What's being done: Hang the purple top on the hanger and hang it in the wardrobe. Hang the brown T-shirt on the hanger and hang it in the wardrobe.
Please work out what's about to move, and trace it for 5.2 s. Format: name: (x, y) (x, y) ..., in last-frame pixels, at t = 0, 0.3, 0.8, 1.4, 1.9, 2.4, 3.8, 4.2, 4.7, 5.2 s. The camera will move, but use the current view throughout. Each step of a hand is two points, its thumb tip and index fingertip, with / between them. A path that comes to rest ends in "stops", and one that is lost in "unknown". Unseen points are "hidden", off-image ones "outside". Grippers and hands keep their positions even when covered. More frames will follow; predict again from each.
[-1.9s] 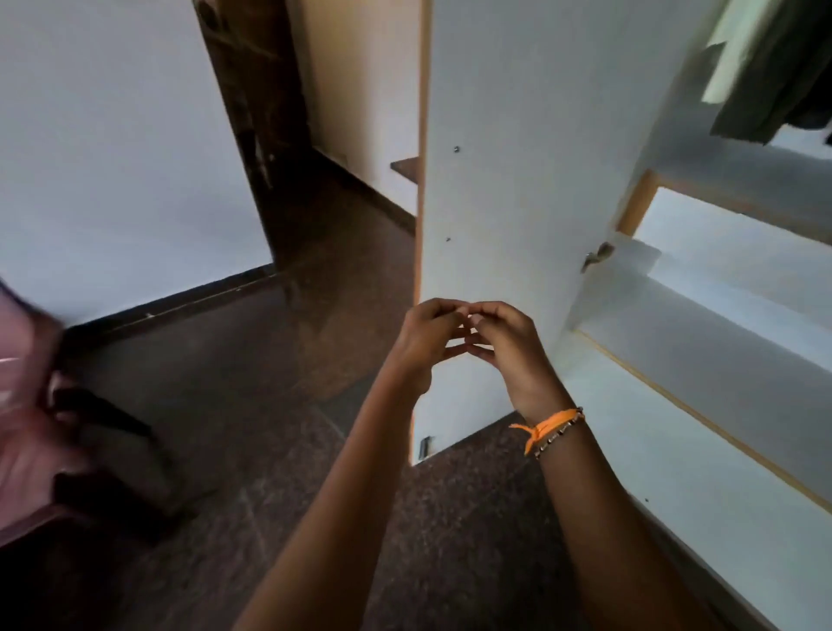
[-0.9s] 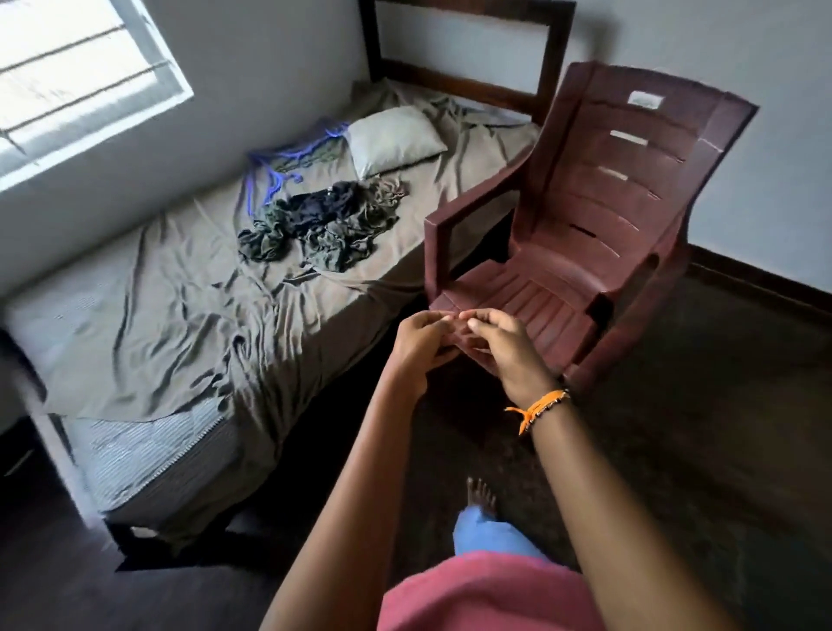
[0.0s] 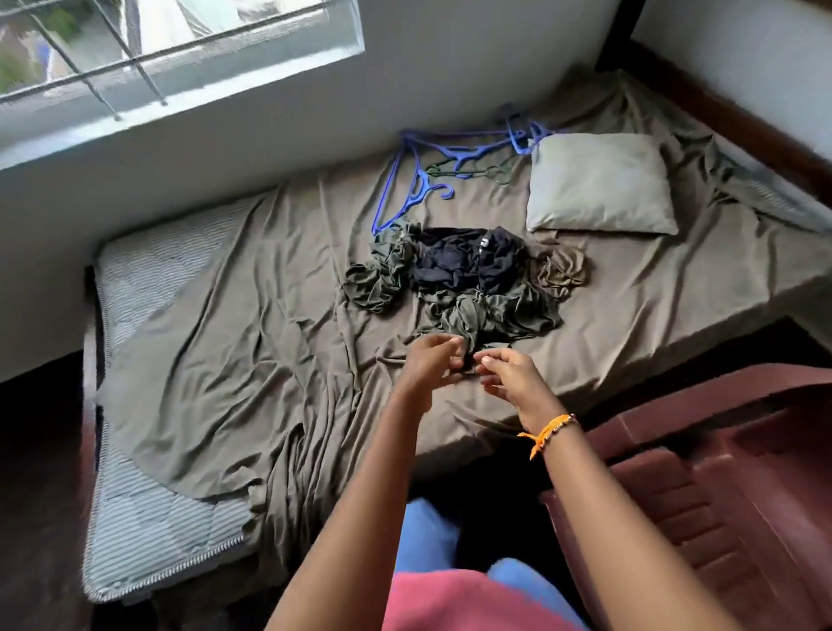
olive-brown FINISH STRONG T-shirt: (491, 314) (491, 314) (491, 293) (476, 243) (493, 151) (497, 136) (536, 189) (500, 214) (512, 215) (478, 233)
left hand: (461, 341)/(469, 342) (450, 318)/(452, 316) (419, 321)/(431, 335) (474, 225)/(473, 219) (470, 151)/(476, 139) (530, 14)/(535, 20) (506, 46)/(504, 54) (546, 76)/(539, 55) (487, 106)/(485, 108) (391, 183)/(399, 179)
right hand: (486, 359)/(472, 357) (472, 348)/(460, 343) (443, 314)/(450, 306) (541, 198)/(507, 201) (524, 22)/(535, 22) (502, 100)/(506, 49) (629, 44)/(612, 5) (558, 105)/(553, 106) (543, 102)/(537, 96) (524, 169)/(516, 150)

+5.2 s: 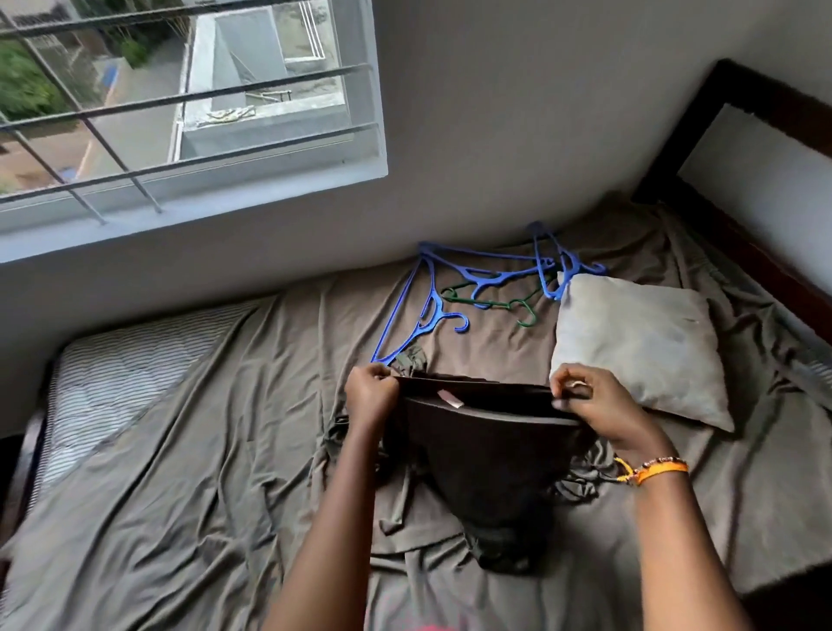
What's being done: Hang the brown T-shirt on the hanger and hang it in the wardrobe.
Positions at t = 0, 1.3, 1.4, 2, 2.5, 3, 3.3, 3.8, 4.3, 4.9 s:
olive-brown FINISH STRONG T-shirt: (491, 462) (429, 446) (430, 453) (498, 502) (552, 521) (578, 523) (567, 525) (608, 591) (626, 602) (596, 578)
blue plastic hanger: (416, 312) (471, 304) (485, 304) (555, 325) (649, 405) (635, 396) (627, 398) (712, 444) (743, 450) (819, 350)
left hand: (390, 386)/(400, 383) (388, 399)/(395, 392) (405, 392)/(415, 389) (469, 370)/(486, 366) (457, 330)/(492, 367) (503, 381)/(530, 369) (506, 341)/(523, 315) (557, 381)/(592, 370) (635, 407)/(671, 402) (567, 342)/(581, 336)
right hand: (560, 411)/(553, 402) (454, 345)/(455, 365) (462, 350)/(460, 372) (558, 385)/(593, 367) (685, 439)/(697, 404) (688, 420)/(657, 389) (627, 407)/(613, 411) (718, 433)/(697, 463) (716, 453)/(698, 468) outside

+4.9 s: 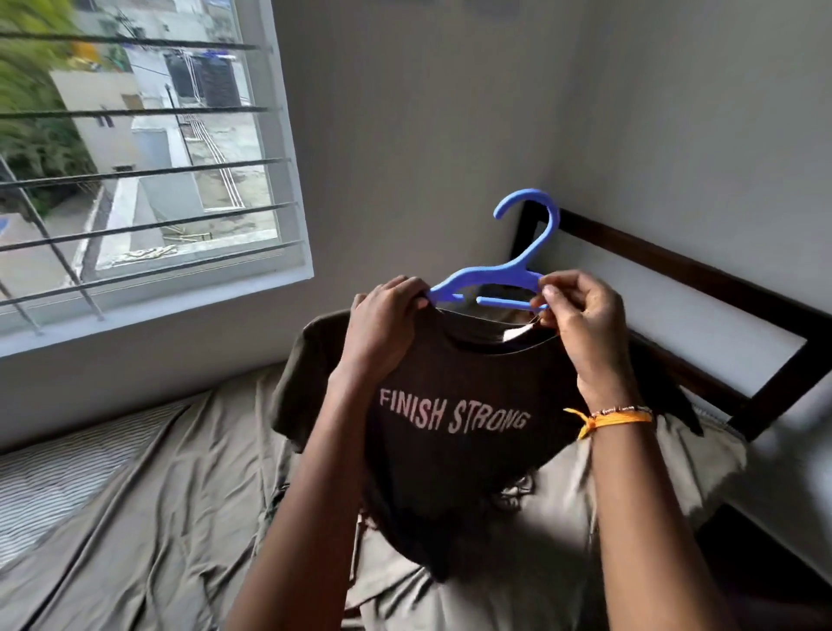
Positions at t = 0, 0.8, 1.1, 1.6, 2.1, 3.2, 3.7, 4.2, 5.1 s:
olive-brown FINISH STRONG T-shirt: (462, 423) (523, 530) outside hidden hidden hidden hidden hidden hidden
blue plastic hanger: (507, 276) (663, 439) outside hidden hidden hidden hidden hidden hidden
left hand: (421, 299)/(428, 298) (541, 389)/(545, 381) outside unknown
right hand: (545, 288)/(541, 280) (651, 449)/(656, 453) outside unknown

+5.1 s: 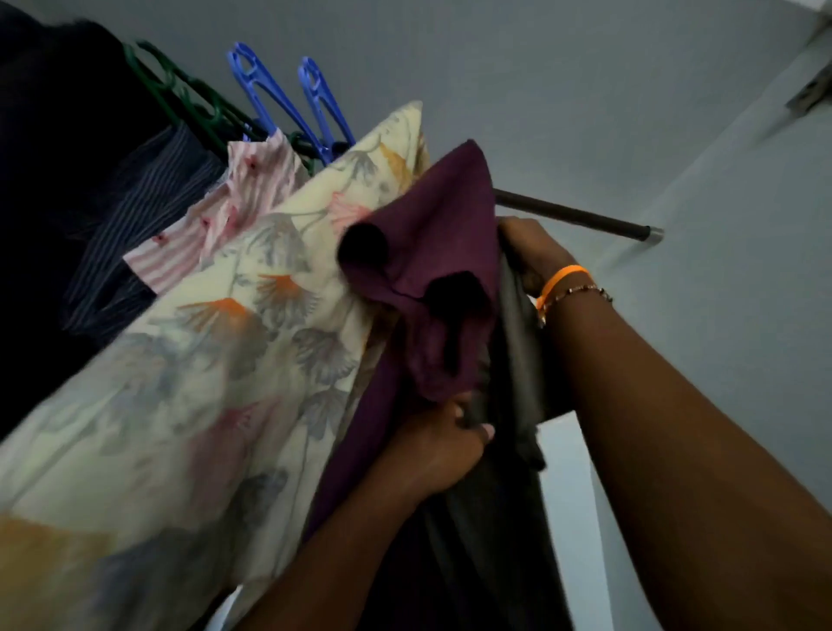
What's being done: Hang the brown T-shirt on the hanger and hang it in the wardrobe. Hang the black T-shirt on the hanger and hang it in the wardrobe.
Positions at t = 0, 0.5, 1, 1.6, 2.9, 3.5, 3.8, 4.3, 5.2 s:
right hand: (479, 235)/(473, 246) (428, 507)/(393, 509) unknown

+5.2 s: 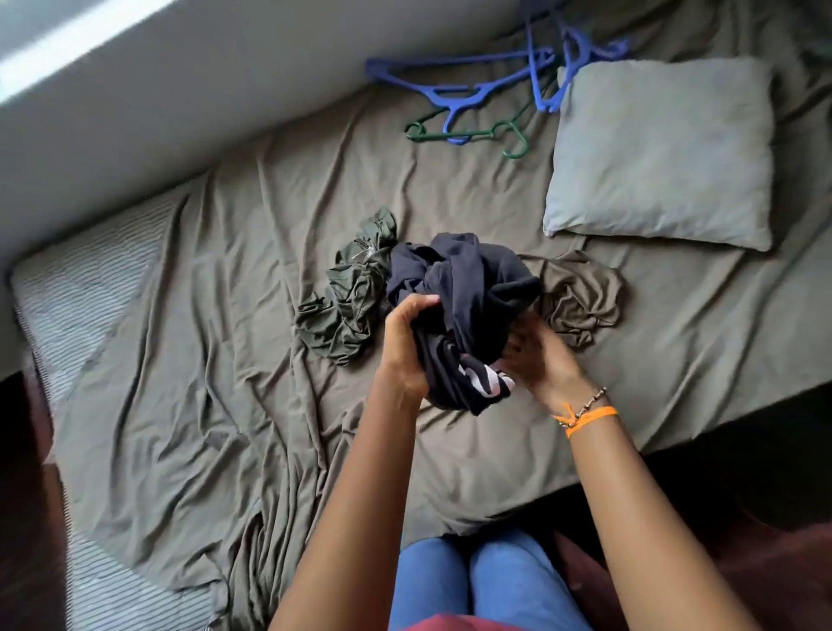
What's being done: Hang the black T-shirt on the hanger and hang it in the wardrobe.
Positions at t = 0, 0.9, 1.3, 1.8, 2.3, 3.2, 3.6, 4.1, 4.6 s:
black NASA T-shirt: (462, 316) (480, 337) (507, 363) (583, 336) (554, 314) (531, 305) (508, 281) (496, 258) (487, 279)
blue plastic hanger: (562, 55) (562, 55) (562, 55) (562, 55) (562, 55) (562, 55) (562, 55) (561, 54) (557, 23)
left hand: (446, 302)/(471, 302) (535, 348)/(545, 294) (612, 294)/(588, 258) (519, 227)/(441, 256) (493, 260)/(518, 233) (386, 125)/(373, 143) (452, 165)/(453, 176) (455, 189)/(456, 196) (436, 185)/(443, 199)
right hand: (513, 304)/(484, 316) (528, 334)/(523, 231) (554, 339)/(596, 231) outside outside (759, 160)/(739, 185) (577, 193)/(569, 193) (550, 97)/(544, 99) (523, 138)/(521, 137)

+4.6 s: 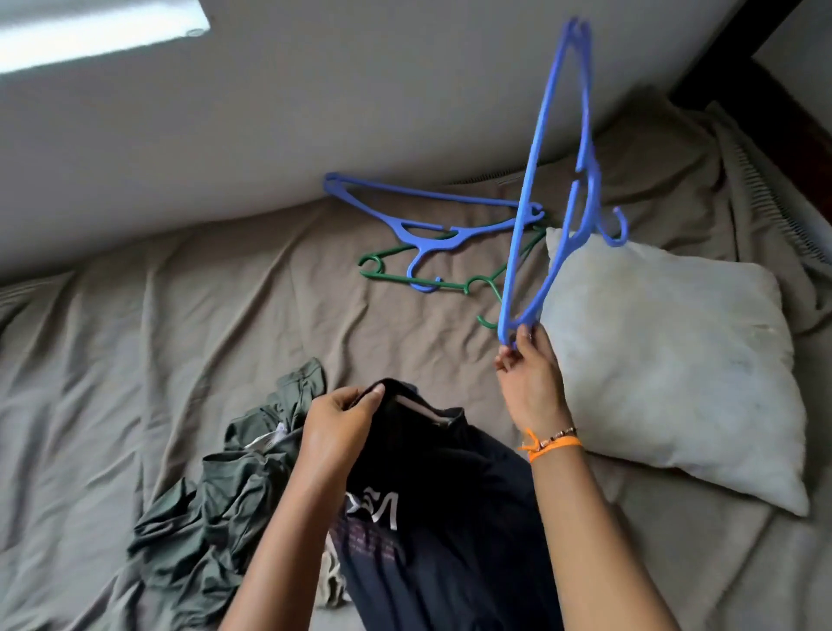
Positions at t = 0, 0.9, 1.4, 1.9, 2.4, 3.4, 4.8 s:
black NASA T-shirt: (442, 520) outside hidden hidden hidden hidden hidden
left hand: (380, 384)/(389, 408) outside unknown
right hand: (511, 328)/(509, 329) outside outside outside unknown

